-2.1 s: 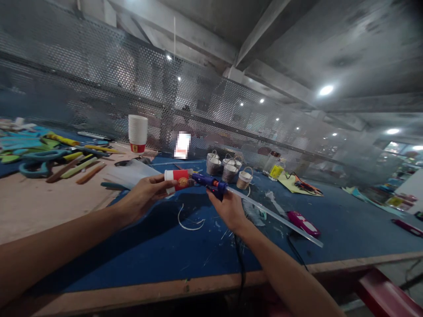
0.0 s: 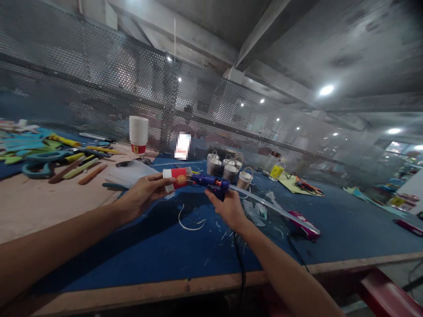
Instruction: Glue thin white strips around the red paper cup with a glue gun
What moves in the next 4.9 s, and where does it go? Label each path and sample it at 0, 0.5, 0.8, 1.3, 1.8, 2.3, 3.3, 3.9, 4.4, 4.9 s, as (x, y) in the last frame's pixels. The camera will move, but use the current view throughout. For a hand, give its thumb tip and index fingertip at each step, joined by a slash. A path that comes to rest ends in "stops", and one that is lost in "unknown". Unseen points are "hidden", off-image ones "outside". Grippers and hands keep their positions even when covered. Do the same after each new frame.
red and white paper cup: (177, 178) (178, 178) (178, 179) (179, 180) (182, 182) (183, 184) (188, 189) (190, 197) stops
blue hot glue gun: (213, 182) (227, 174) (228, 181) (223, 191) hidden hidden hidden hidden hidden hidden
thin white strip: (190, 180) (190, 179) (190, 179) (192, 180) (196, 181) (197, 183) (202, 190) (204, 193) stops
left hand: (178, 180)/(178, 177) (176, 180)/(178, 176) (178, 180)/(177, 178) (178, 180)/(178, 178) (179, 184)/(180, 181) (182, 185)/(183, 183) (188, 192)/(190, 189) (189, 198)/(194, 195) (189, 200)/(195, 196) (187, 203)/(193, 198)
right hand: (206, 191)/(208, 197) (223, 178)/(222, 184) (223, 183)/(221, 195) (223, 192)/(231, 201) (200, 182)/(200, 184) (202, 184)/(204, 186) (207, 181)/(209, 178) (208, 179)/(210, 177) (208, 180)/(211, 178) (207, 183)/(209, 179)

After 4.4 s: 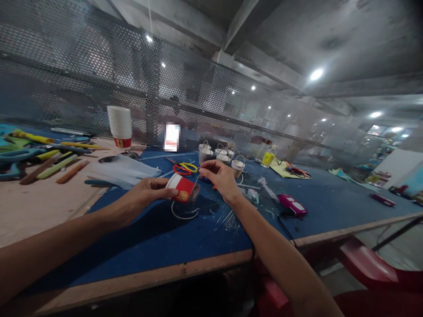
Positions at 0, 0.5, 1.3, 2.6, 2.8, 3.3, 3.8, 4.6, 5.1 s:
red and white paper cup: (183, 188) (183, 189) (182, 188) (183, 188) (183, 188) (177, 175) (172, 182) (171, 179) (169, 177)
blue hot glue gun: hidden hidden hidden hidden hidden hidden hidden (215, 181) (218, 170)
thin white strip: (197, 182) (197, 183) (197, 183) (196, 186) (196, 188) (191, 176) (185, 184) (183, 186) (180, 185)
left hand: (180, 191)/(186, 186) (178, 193)/(184, 189) (179, 192)/(185, 186) (179, 192)/(185, 187) (180, 194)/(184, 189) (176, 181)/(178, 176) (176, 181)/(174, 183) (171, 179)/(170, 177) (171, 178)/(169, 176)
right hand: (199, 169)/(201, 167) (198, 173)/(200, 169) (202, 170)/(204, 168) (200, 173)/(202, 170) (197, 176)/(199, 173) (198, 169)/(194, 174) (190, 178)/(189, 178) (218, 185)/(226, 192) (219, 175)/(223, 181)

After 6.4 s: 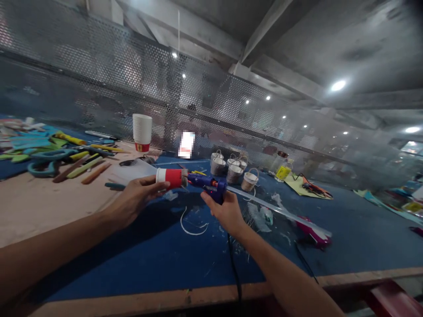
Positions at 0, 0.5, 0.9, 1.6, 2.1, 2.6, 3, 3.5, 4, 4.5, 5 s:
blue hot glue gun: (210, 184) (207, 189) (206, 189) (206, 189) (207, 190) (206, 191) (205, 192) (205, 192) (206, 192) (208, 190) (221, 175)
right hand: (201, 193)/(202, 195) (200, 197)/(203, 191) (199, 197)/(204, 192) (200, 198)/(205, 194) (200, 199)/(206, 196) (200, 199)/(206, 197) (200, 201)/(205, 199) (200, 201)/(205, 199) (201, 200)/(206, 199) (202, 198)/(207, 197) (215, 182)/(218, 190)

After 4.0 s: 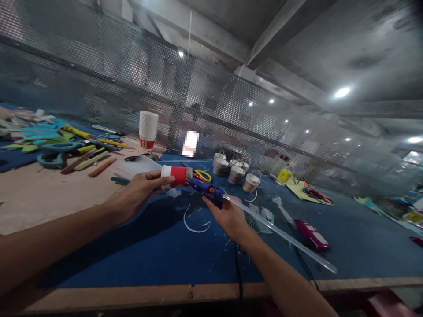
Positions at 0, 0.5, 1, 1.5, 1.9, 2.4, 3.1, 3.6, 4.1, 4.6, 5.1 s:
red and white paper cup: (176, 176) (179, 179) (181, 179) (177, 177) (174, 175) (177, 178) (179, 178) (183, 187) (186, 190) stops
blue hot glue gun: (209, 190) (211, 188) (225, 174) (233, 180) (231, 189) (229, 191) hidden hidden hidden hidden hidden
thin white strip: (189, 178) (191, 183) (193, 184) (190, 179) (187, 178) (190, 181) (193, 181) (195, 193) (197, 195) stops
left hand: (177, 178)/(179, 176) (181, 182)/(181, 179) (181, 184)/(184, 180) (178, 179)/(180, 177) (176, 176)/(177, 176) (180, 180)/(181, 177) (180, 179)/(182, 177) (186, 187)/(188, 186) (187, 190)/(189, 188) stops
right hand: (204, 198)/(209, 198) (206, 196)/(210, 196) (220, 181)/(222, 189) (225, 183)/(223, 192) (227, 191)/(238, 206) (232, 194)/(238, 197) (198, 187)/(200, 188) (200, 182)/(200, 185) (203, 180)/(203, 184) stops

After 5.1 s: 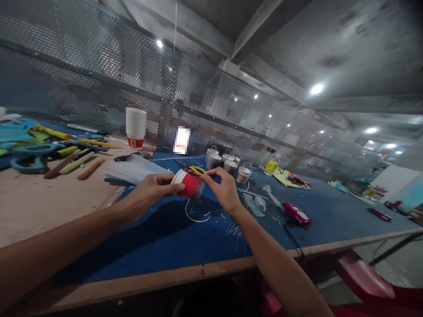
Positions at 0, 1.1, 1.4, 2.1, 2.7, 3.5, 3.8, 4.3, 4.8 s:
red and white paper cup: (187, 184) (187, 183) (187, 183) (188, 184) (189, 183) (182, 179) (184, 181) (178, 173) (179, 173)
thin white strip: (198, 188) (198, 188) (198, 189) (199, 189) (200, 189) (193, 182) (193, 190) (190, 180) (191, 175)
left hand: (188, 185)/(189, 184) (187, 185)/(189, 185) (187, 185)/(189, 185) (186, 186)/(190, 185) (187, 187)/(189, 184) (183, 179)/(185, 178) (187, 183)/(189, 183) (180, 174)/(183, 175) (179, 174)/(180, 174)
right hand: (203, 174)/(203, 178) (207, 172)/(207, 176) (206, 173)/(206, 177) (203, 176)/(204, 179) (203, 175)/(203, 178) (193, 186)/(194, 171) (194, 183)/(193, 178) (202, 183)/(201, 185) (224, 190)/(232, 193)

